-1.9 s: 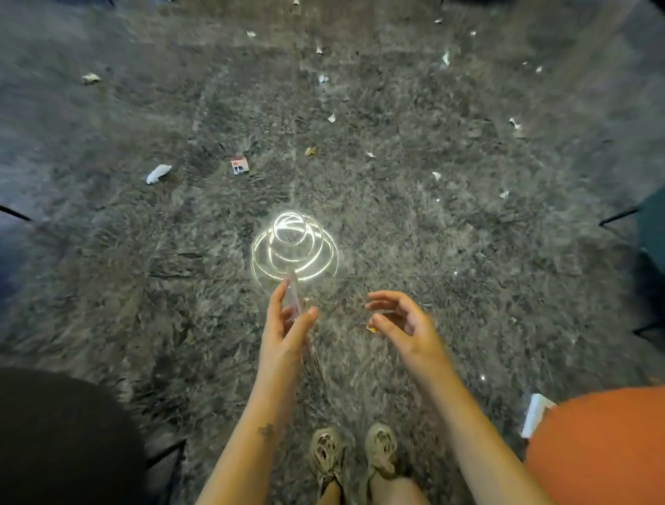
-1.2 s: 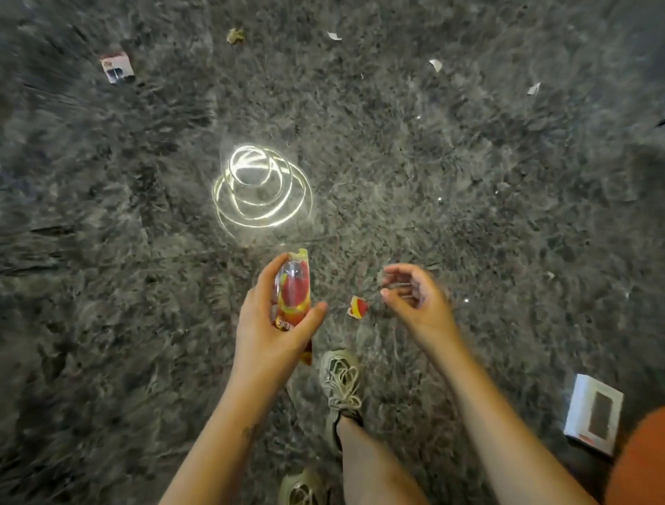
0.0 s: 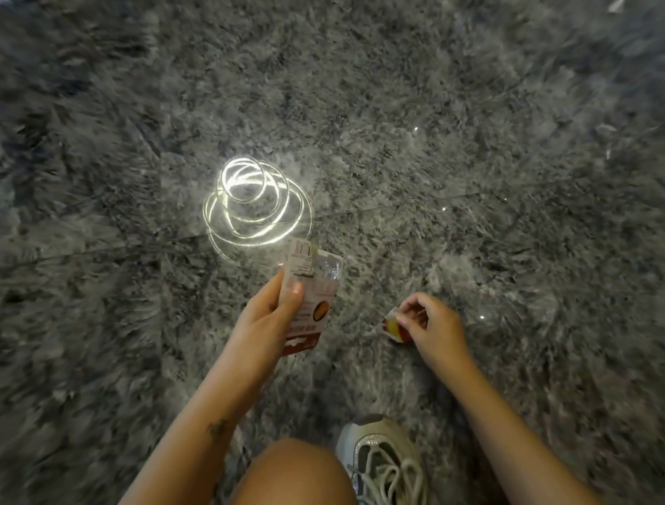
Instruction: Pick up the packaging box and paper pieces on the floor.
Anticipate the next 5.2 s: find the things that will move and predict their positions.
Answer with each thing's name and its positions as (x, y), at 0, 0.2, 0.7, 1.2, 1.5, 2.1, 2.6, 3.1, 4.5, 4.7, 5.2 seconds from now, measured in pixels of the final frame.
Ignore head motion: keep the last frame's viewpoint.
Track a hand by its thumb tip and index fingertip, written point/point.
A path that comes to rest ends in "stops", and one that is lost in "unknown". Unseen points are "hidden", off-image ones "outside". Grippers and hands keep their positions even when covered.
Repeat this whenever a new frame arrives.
torn red and white blister pack: (311, 297) (315, 302) (308, 315) (342, 322) (435, 283) hidden hidden hidden outside outside outside
red and yellow packaging scrap: (396, 327) (377, 302) (343, 309) (354, 326) (459, 281) hidden hidden hidden outside outside outside
left hand: (303, 282)/(321, 262) (303, 294)/(311, 262) (298, 312)/(315, 269) (350, 318)/(357, 274) (439, 278)/(459, 231) unknown
right hand: (395, 315)/(398, 313) (380, 294)/(391, 283) (351, 294)/(363, 281) (352, 304)/(361, 292) (509, 252)/(519, 247) unknown

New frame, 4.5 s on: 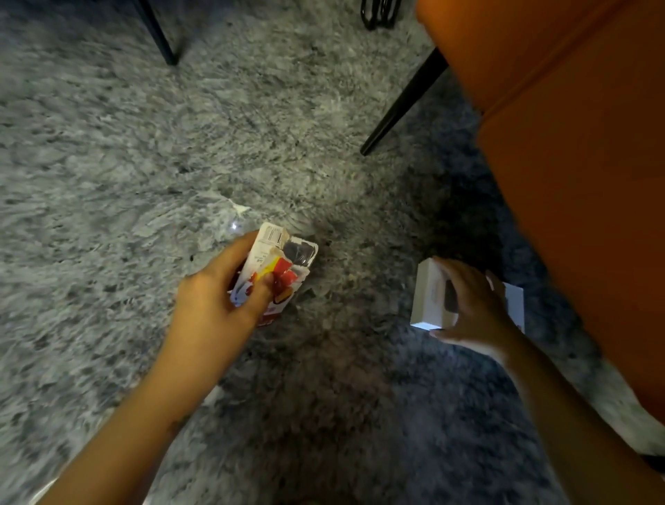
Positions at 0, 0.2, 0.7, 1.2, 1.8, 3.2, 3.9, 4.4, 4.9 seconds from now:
torn red and white blister pack: (274, 271) (255, 276) (169, 303) (160, 311) (119, 334) hidden hidden hidden hidden
red and yellow packaging scrap: (279, 272) (259, 276) (173, 296) (163, 306) (128, 316) hidden hidden hidden hidden
white packaging box: (465, 299) (426, 295) (317, 316) (318, 315) (239, 299) hidden hidden hidden hidden
left hand: (272, 275)/(275, 232) (253, 280)/(254, 238) (172, 301)/(159, 255) (159, 308)/(145, 264) (120, 322)/(94, 283) unknown
right hand: (426, 333)/(435, 258) (384, 330)/(395, 256) (265, 366)/(257, 278) (293, 369)/(290, 273) (193, 350)/(236, 245) unknown

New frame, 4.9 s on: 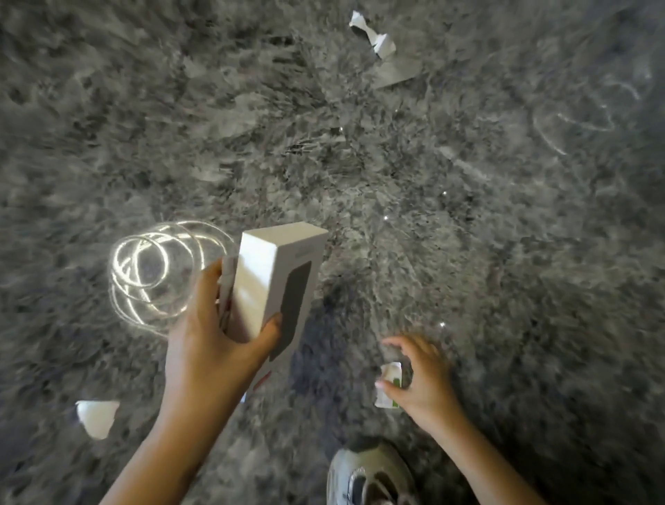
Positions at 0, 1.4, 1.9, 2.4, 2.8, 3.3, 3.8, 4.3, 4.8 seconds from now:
torn red and white blister pack: (226, 292) (231, 285) outside outside outside outside (281, 3) outside (298, 2)
white packaging box: (275, 302) (268, 326) (110, 222) (248, 49) (308, 14) (321, 8) (317, 23) (325, 13) (332, 17)
green and white paper scrap: (390, 385) (288, 304) (104, 177) outside outside outside (322, 13) (332, 2) hidden
long twisted white paper strip: (372, 34) (372, 34) (372, 34) (372, 34) (372, 34) (370, 39) (348, 13) (339, 23) (336, 22)
left hand: (281, 320)/(239, 266) (283, 324)/(252, 266) (104, 192)/(17, 120) (250, 21)/outside (315, 5)/outside outside (322, 8)/(291, 5) outside/(302, 1) outside/(306, 3)
right hand: (375, 380)/(379, 343) (295, 301)/(300, 273) (325, 106)/(330, 61) outside (407, 32)/(414, 18) (379, 38)/(386, 29) (357, 12)/(359, 4) (346, 15)/(346, 14) (333, 20)/(343, 15)

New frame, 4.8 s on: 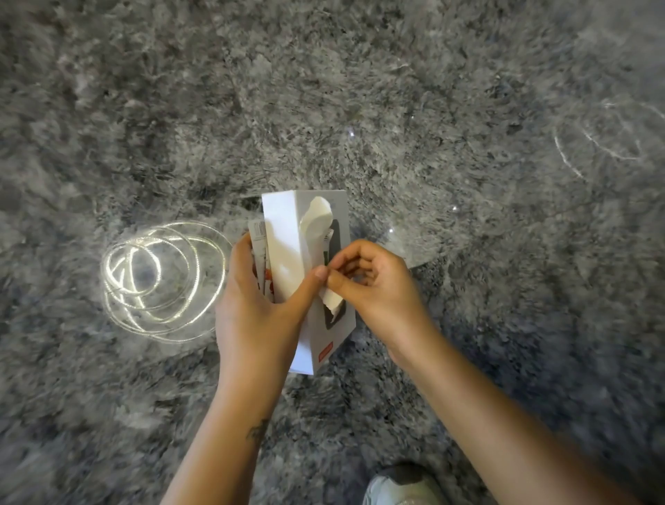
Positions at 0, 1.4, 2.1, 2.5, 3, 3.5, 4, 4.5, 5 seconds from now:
torn red and white blister pack: (260, 258) hidden hidden hidden hidden hidden hidden hidden outside
white packaging box: (310, 279) outside hidden hidden hidden hidden hidden hidden outside
long twisted white paper strip: (320, 250) outside hidden hidden hidden hidden hidden hidden outside
right hand: (313, 270)/(326, 271) outside unknown

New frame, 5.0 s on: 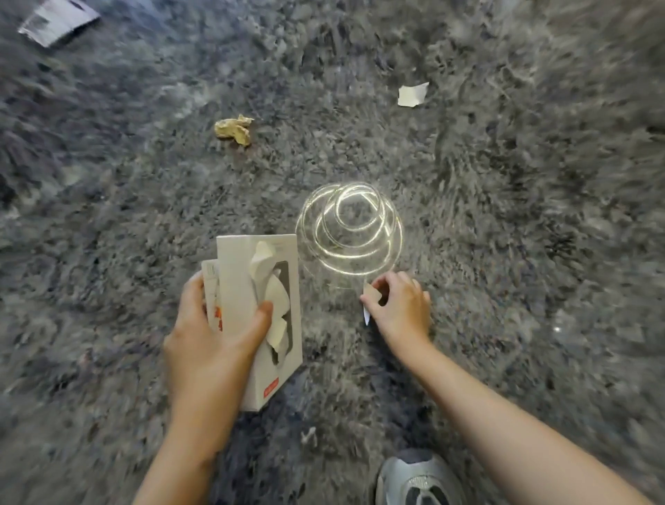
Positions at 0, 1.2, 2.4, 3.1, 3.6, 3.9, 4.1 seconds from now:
torn red and white blister pack: (212, 294) (122, 248) outside (73, 9) outside outside outside
white packaging box: (261, 315) (192, 259) outside (118, 31) (175, 7) outside (301, 5)
long twisted white paper strip: (265, 286) (198, 220) outside (117, 1) outside outside outside
rounded white paper piece: (277, 295) (219, 236) outside (135, 25) hidden hidden hidden
crumpled yellow paper: (235, 130) (235, 130) (231, 128) (149, 20) (188, 12) outside (312, 8)
left hand: (268, 303)/(225, 273) (206, 242)/(140, 222) outside (124, 22)/(91, 2) outside outside outside
right hand: (362, 289)/(373, 287) (304, 186)/(314, 160) (218, 128)/(222, 102) (134, 13)/(146, 2) (199, 12)/outside outside (370, 28)/(372, 14)

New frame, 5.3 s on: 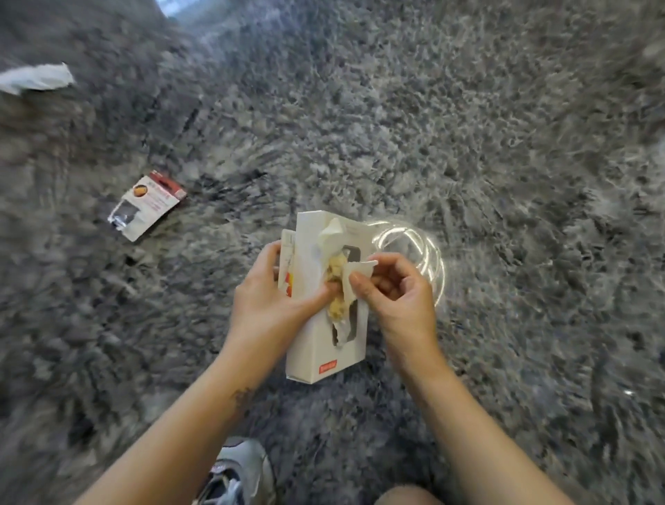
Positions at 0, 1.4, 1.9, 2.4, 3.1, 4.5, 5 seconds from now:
torn red and white blister pack: (286, 263) outside outside (2, 336) outside hidden hidden
white packaging box: (328, 297) (51, 313) (48, 310) (64, 336) (2, 401) hidden hidden
long twisted white paper strip: (332, 235) (29, 270) (27, 268) (32, 283) outside hidden hidden
crumpled yellow paper: (336, 286) (53, 299) (49, 294) (66, 312) hidden hidden hidden
squarish white paper piece: (356, 279) (82, 289) (78, 286) (91, 303) hidden hidden hidden
red and white blister pack: (146, 205) (155, 206) (145, 207) (128, 291) (72, 330) hidden hidden
left hand: (342, 283)/(309, 251) (51, 294)/(15, 297) (41, 290)/(16, 293) (65, 309)/(24, 317) (14, 369)/outside unknown
right hand: (347, 277)/(362, 265) (137, 210)/(165, 180) (128, 212)/(131, 185) (108, 325)/(89, 287) (89, 416)/(17, 374) unknown

